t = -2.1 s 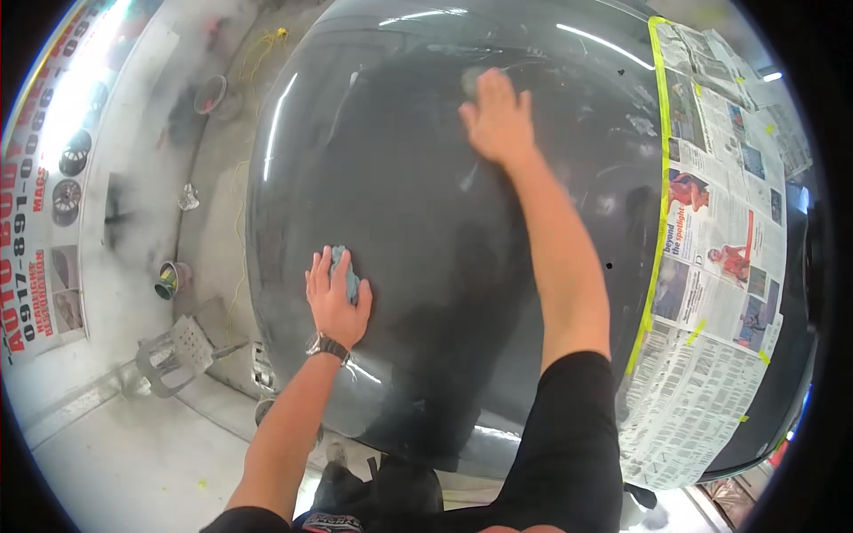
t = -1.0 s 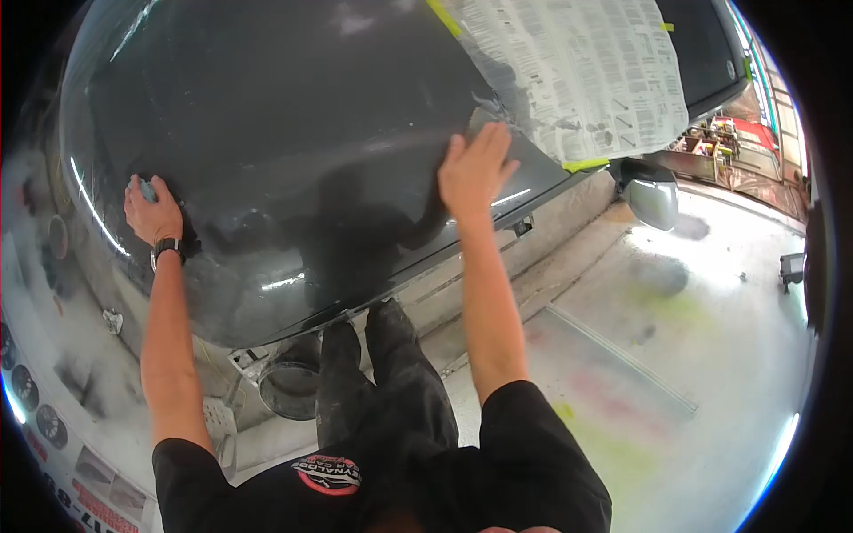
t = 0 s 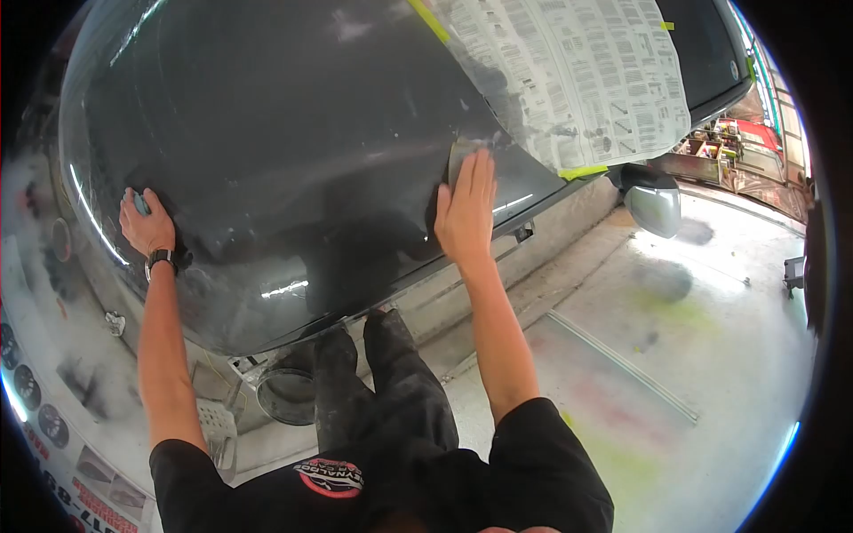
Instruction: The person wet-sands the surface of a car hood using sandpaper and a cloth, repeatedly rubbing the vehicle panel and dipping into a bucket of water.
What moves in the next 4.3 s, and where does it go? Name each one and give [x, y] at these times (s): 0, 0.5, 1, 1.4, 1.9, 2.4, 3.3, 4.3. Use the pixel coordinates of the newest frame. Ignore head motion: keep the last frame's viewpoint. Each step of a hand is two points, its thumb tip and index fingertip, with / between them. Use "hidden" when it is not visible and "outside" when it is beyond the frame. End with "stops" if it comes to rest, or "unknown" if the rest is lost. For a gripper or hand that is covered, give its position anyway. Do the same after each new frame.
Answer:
blue cloth: [140, 204] [174, 214] [359, 206] [245, 187] stops
folded gray sandpaper pad: [467, 160] [404, 185] [442, 161] [494, 153] [488, 196] [455, 229] [528, 195] [511, 164]
left hand: [146, 190]/[128, 189] [195, 194]/[177, 199] [379, 199]/[361, 193] [259, 180]/[235, 165] stops
right hand: [443, 186]/[473, 156] [385, 221]/[416, 180] [417, 181]/[447, 150] [457, 173]/[491, 153] [451, 208]/[494, 198] [424, 235]/[472, 221] [497, 204]/[533, 197] [485, 178]/[514, 157]

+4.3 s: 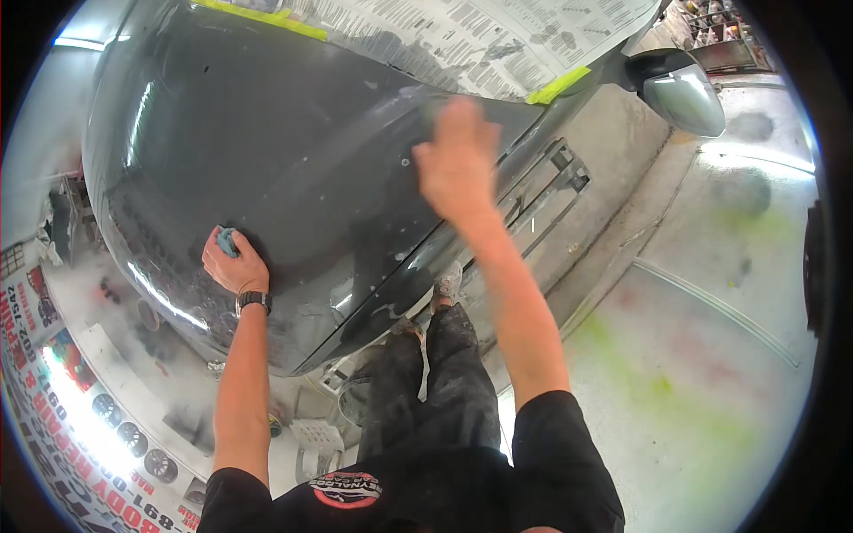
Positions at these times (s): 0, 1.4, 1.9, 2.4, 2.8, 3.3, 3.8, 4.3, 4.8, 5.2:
folded gray sandpaper pad: [445, 117] [519, 113] [460, 115] [418, 119] [446, 119] [515, 119] [514, 119] [433, 110] [512, 118] [519, 114]
right hand: [422, 147]/[448, 108] [492, 133]/[526, 109] [433, 140]/[467, 104] [406, 150]/[427, 111] [441, 145]/[467, 107] [483, 140]/[517, 117] [480, 145]/[510, 114] [418, 137]/[448, 102] [482, 138]/[515, 110] [487, 133]/[525, 110]

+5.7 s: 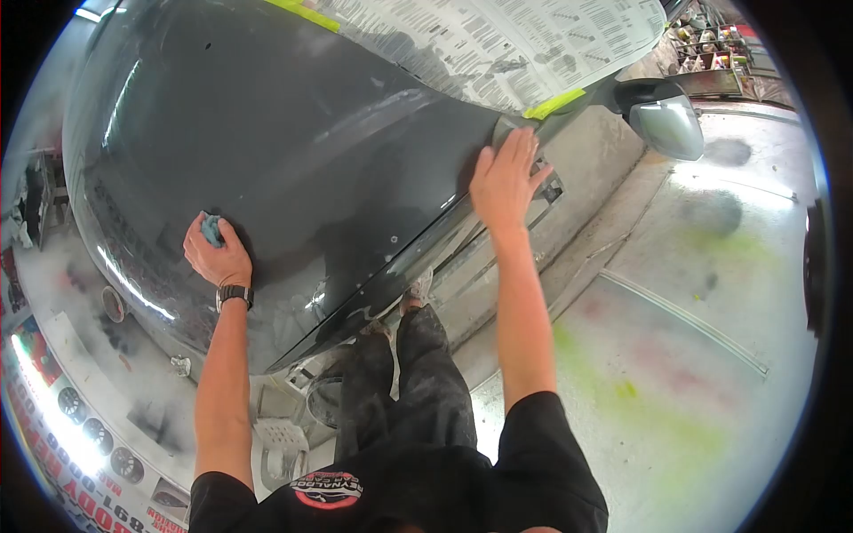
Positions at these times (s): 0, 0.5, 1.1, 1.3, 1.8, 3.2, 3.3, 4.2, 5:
blue cloth: [212, 231] [212, 230] [211, 231] [210, 230] [215, 262] [265, 278] [265, 278] [264, 278] [258, 326]
folded gray sandpaper pad: [510, 136] [482, 148] [363, 191] [404, 143] [452, 192] [460, 140] [425, 132] [439, 129] [359, 162]
left hand: [221, 221]/[201, 214] [220, 220]/[202, 213] [221, 222]/[200, 214] [220, 222]/[198, 215] [220, 253]/[206, 248] [267, 262]/[244, 276] [266, 262]/[243, 276] [266, 261]/[247, 274] [258, 312]/[247, 327]
right hand: [489, 146]/[522, 128] [445, 166]/[481, 142] [374, 213]/[383, 170] [377, 177]/[407, 139] [461, 228]/[449, 184] [467, 177]/[445, 129] [445, 174]/[424, 126] [462, 165]/[433, 122] [388, 195]/[355, 160]

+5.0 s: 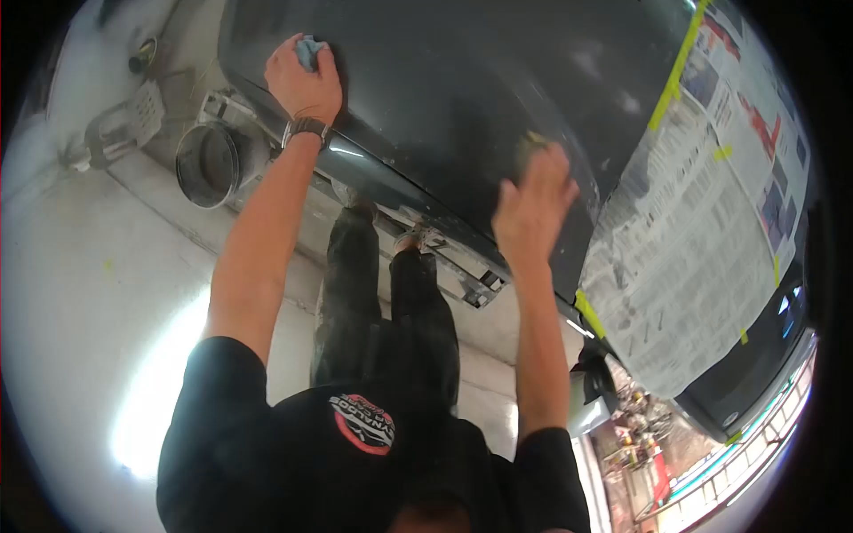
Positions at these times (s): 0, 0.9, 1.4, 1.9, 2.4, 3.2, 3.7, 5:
folded gray sandpaper pad: [536, 153] [548, 171] [552, 215] [550, 225] [511, 208] [429, 168] [426, 172] [385, 169]
right hand: [502, 183]/[538, 150] [513, 192]/[551, 164] [514, 223]/[554, 191] [514, 248]/[552, 220] [481, 237]/[512, 203] [418, 211]/[428, 165] [417, 216]/[428, 170] [358, 216]/[382, 170]

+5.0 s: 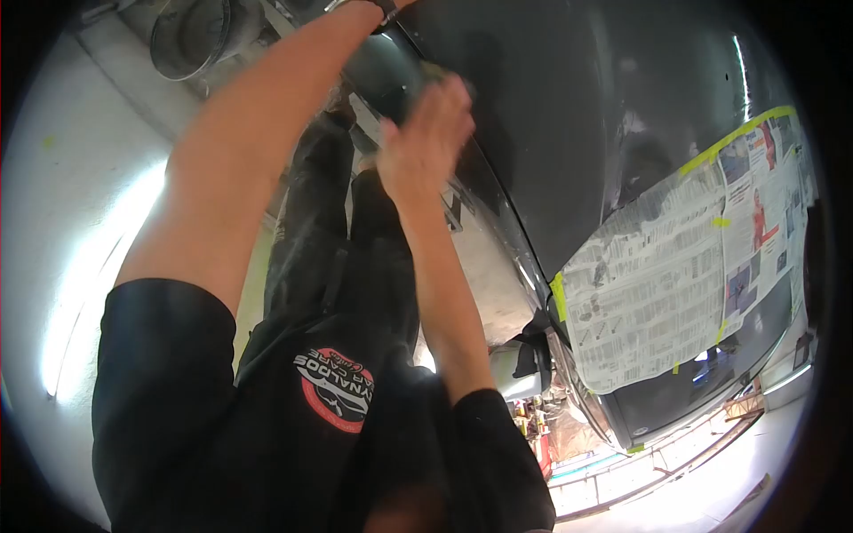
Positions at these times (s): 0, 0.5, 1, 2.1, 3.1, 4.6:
folded gray sandpaper pad: [436, 85] [473, 113] [534, 247] [569, 215] [464, 84] outside
right hand: [380, 124]/[432, 84] [414, 142]/[474, 114] [487, 251]/[537, 248] [533, 219]/[576, 216] [429, 122]/[470, 82] [406, 39]/outside

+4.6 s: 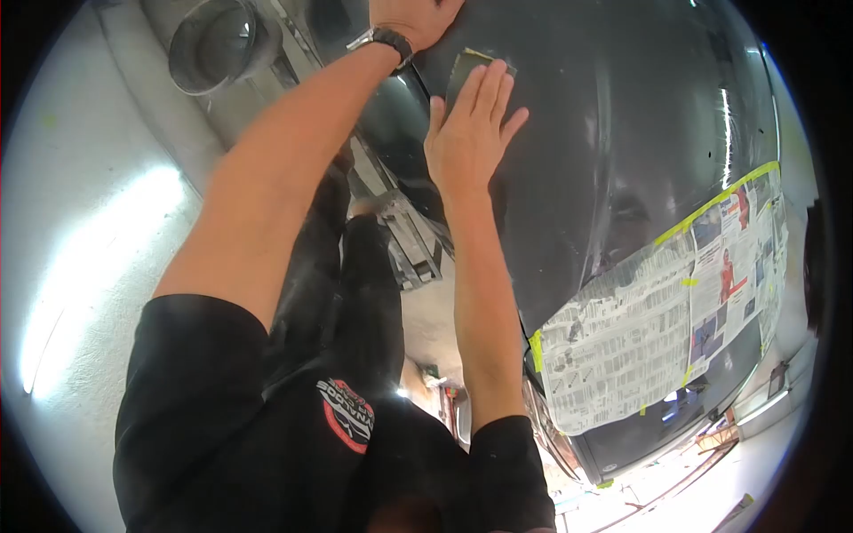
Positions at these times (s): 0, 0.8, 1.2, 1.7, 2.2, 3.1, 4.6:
folded gray sandpaper pad: [475, 76] [539, 229] [544, 225] [551, 217] [571, 227] [575, 130] [461, 142]
right hand: [438, 118]/[483, 82] [500, 229]/[537, 216] [510, 238]/[547, 224] [515, 234]/[551, 217] [537, 235]/[577, 221] [538, 152]/[585, 133] [427, 176]/[464, 142]

